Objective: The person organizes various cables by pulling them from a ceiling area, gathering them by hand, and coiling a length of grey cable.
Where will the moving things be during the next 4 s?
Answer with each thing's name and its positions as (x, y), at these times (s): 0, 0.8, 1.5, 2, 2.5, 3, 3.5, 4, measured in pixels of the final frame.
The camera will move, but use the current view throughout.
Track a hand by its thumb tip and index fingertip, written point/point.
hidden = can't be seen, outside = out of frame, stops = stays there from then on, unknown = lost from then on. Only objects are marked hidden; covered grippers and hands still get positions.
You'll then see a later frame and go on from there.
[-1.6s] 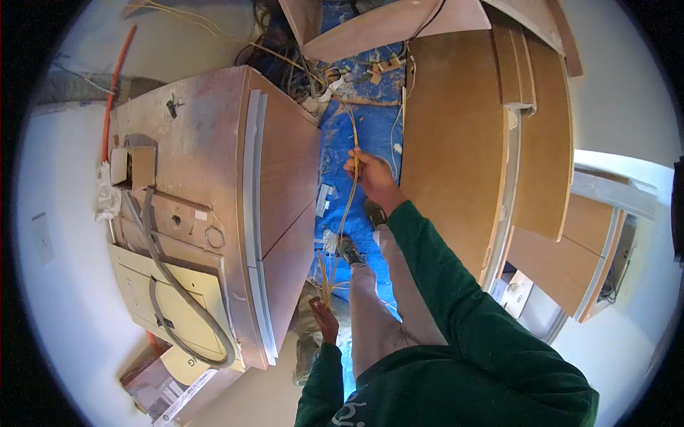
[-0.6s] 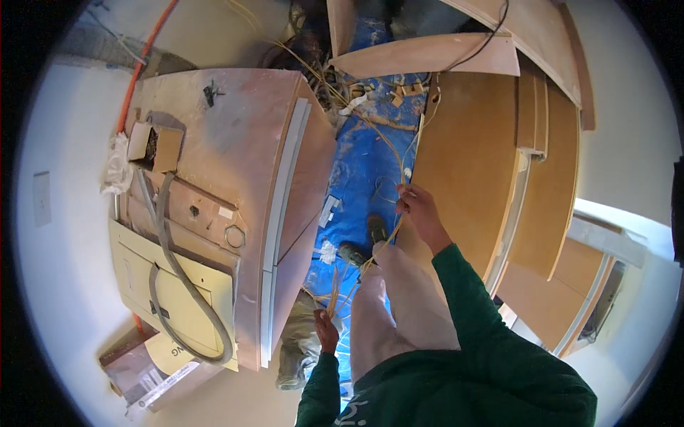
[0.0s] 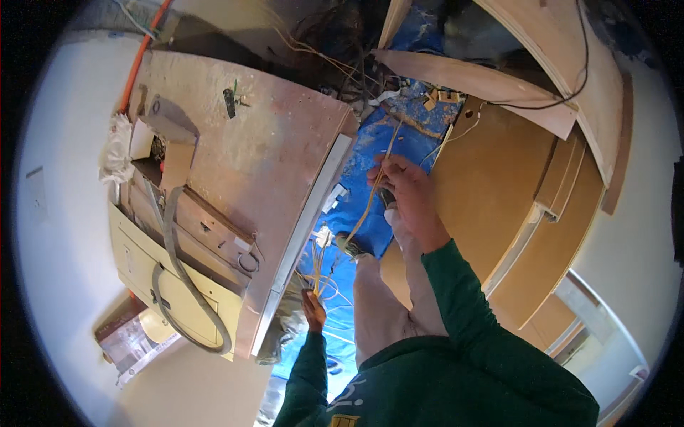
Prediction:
yellow cable: (318, 267) (315, 309) (300, 331) (308, 327) (309, 318) (296, 337) (300, 365) (298, 415)
green woven sack: (282, 326) (282, 326) (282, 326) (282, 326) (275, 324) (288, 331) (316, 352) (338, 369)
left hand: (311, 293)/(312, 294) (318, 319)/(319, 321) (324, 336)/(308, 329) (300, 349)/(277, 348) (272, 339)/(259, 343) (290, 361)/(287, 352) (321, 391)/(319, 383) (339, 407)/(338, 399)
right hand: (389, 163)/(376, 162) (385, 186)/(379, 181) (319, 346)/(303, 328) (320, 336)/(324, 327) (323, 330)/(329, 324) (310, 348)/(314, 340) (318, 378)/(322, 372) outside

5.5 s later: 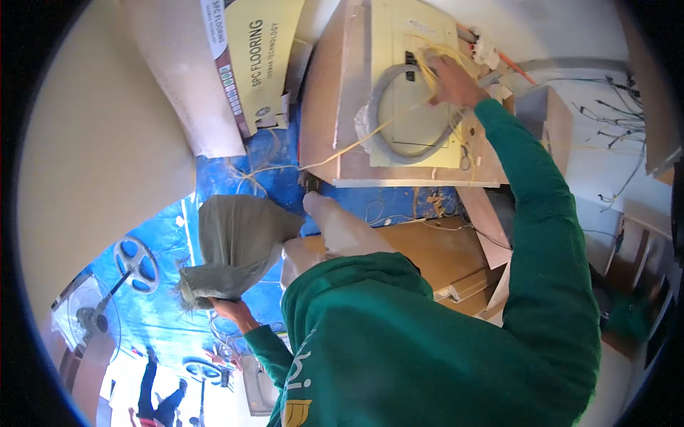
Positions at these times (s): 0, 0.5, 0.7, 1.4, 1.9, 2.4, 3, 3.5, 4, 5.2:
yellow cable: (440, 64) (439, 83) (439, 83) (439, 83) (265, 167) (255, 173) (254, 181) (253, 190) (256, 202) hidden
green woven sack: (237, 243) (229, 247) (225, 246) (213, 245) (206, 225) (214, 217) (211, 194) (216, 180) stops
left hand: (204, 292)/(208, 281) (195, 295)/(198, 283) (191, 294)/(194, 284) (185, 282)/(180, 277) (183, 252)/(182, 247) (207, 235)/(204, 225) (201, 201)/(201, 197) (200, 166)/(198, 162) (225, 226)/(212, 230) (284, 307)/(285, 305)
right hand: (436, 98)/(434, 59) (456, 132)/(462, 90) (432, 173)/(445, 144) (271, 212)/(274, 198) (270, 166)/(275, 161) (267, 185)/(267, 182) (227, 167)/(228, 163) (232, 166)/(234, 163) (238, 140)/(242, 144) (274, 182)/(270, 172)

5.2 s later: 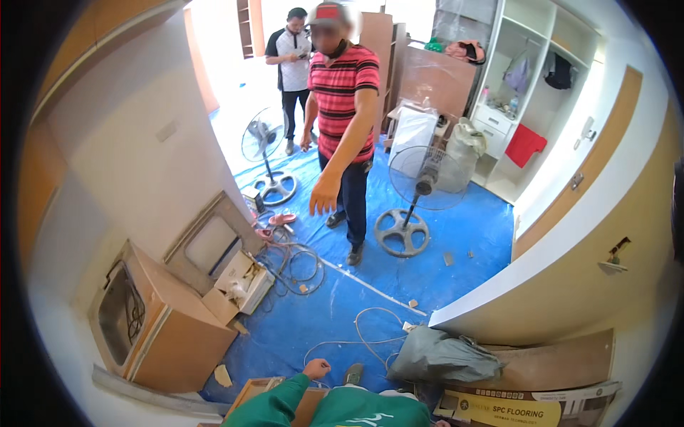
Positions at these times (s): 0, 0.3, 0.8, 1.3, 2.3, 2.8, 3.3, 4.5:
left hand: (332, 367)/(330, 367) (333, 363)/(332, 363) (313, 384)/(309, 383) (311, 423)/(302, 421) (318, 399)/(317, 400) (306, 405)/(304, 405) (311, 380)/(308, 377) (313, 389)/(310, 389)
right hand: (438, 411)/(442, 409) (434, 414)/(439, 411) (451, 401)/(452, 398) (443, 361)/(442, 360) (415, 369)/(414, 366) (419, 374)/(420, 372) (432, 402)/(433, 402) (426, 397)/(426, 398)

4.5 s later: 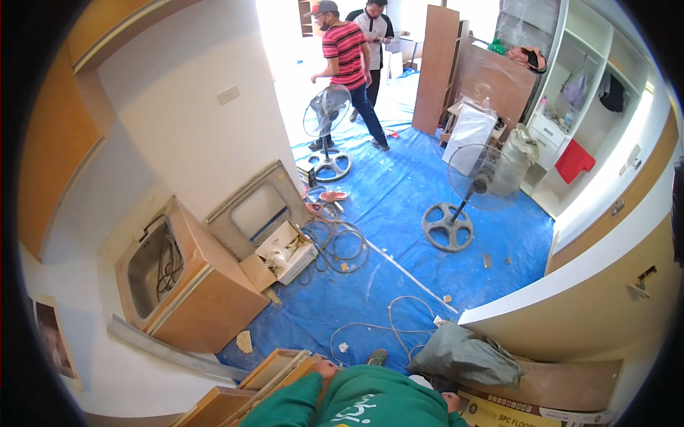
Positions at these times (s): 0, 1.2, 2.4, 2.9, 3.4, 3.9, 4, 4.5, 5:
left hand: (338, 368)/(334, 368) (329, 382)/(328, 384) (360, 268)/(357, 273) (355, 172)/(355, 178) (356, 182)/(357, 186) (412, 165)/(415, 171) (413, 163)/(416, 169) (403, 155)/(404, 159) (405, 155)/(406, 161)
right hand: (444, 393)/(443, 394) (441, 395)/(442, 396) (461, 245)/(459, 246) (418, 165)/(420, 169) (387, 133)/(388, 134) (390, 125)/(390, 126) stops

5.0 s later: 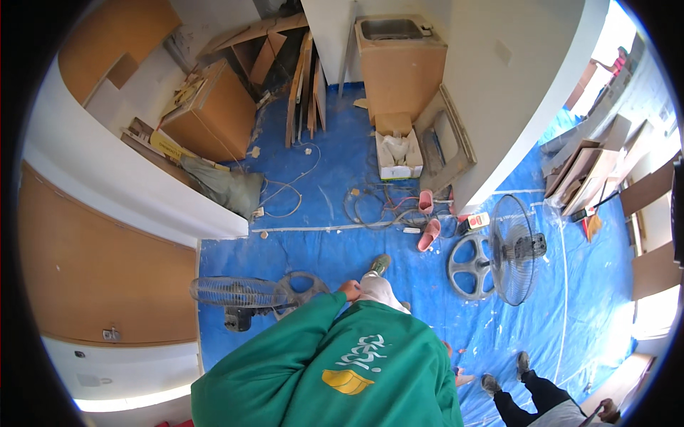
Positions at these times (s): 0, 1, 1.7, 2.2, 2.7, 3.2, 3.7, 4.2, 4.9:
left hand: (364, 294)/(359, 290) (365, 296)/(361, 294) (366, 294)/(356, 291) (350, 288)/(349, 286) (356, 289)/(352, 286) (342, 291)/(339, 291) (323, 258)/(323, 261) (317, 254)/(318, 255) (361, 206)/(364, 201)
right hand: (441, 343)/(439, 344) (440, 345)/(438, 346) (434, 344)/(432, 344) (428, 339)/(428, 341) (430, 344)/(429, 345) (420, 350)/(419, 351) (422, 311)/(424, 314) (420, 257)/(422, 257) (401, 205)/(411, 205)

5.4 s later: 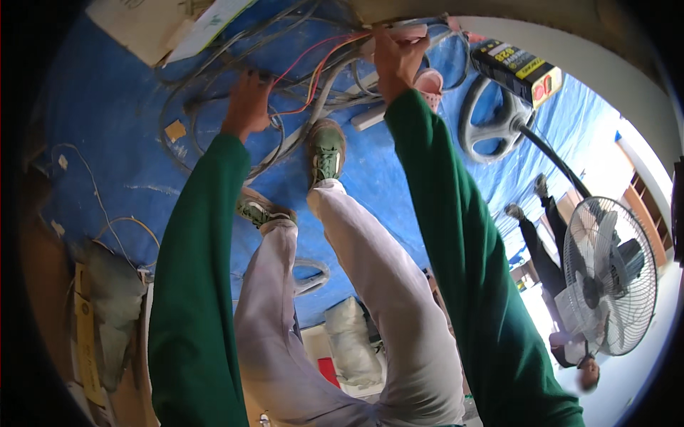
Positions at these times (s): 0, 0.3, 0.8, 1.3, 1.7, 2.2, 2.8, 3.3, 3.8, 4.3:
pink slipper: (393, 38) (380, 94) (408, 114) (387, 110) (388, 107) (443, 54) (257, 61) stops
pink slipper: (429, 90) (429, 90) (429, 90) (434, 91) (430, 97) (447, 92) (455, 97) stops
grey cable bundle: (246, 107) (251, 90) (255, 92) (249, 94) (240, 93) (249, 109) (252, 192) (340, 376) outside outside
left hand: (262, 108)/(270, 76) (249, 112)/(260, 78) (264, 112)/(267, 69) (254, 86)/(266, 69) (252, 94)/(256, 87) (261, 113)/(262, 112) (309, 218)/(305, 215) outside outside outside
right hand: (377, 31)/(416, 31) (390, 136)/(387, 101) (406, 154)/(413, 128) (399, 107)/(444, 79) (417, 96)/(415, 82) (455, 90)/(476, 73) (366, 183)/(397, 143) (451, 292)/(465, 272) (469, 320)/(474, 305) (516, 308)/(517, 292)

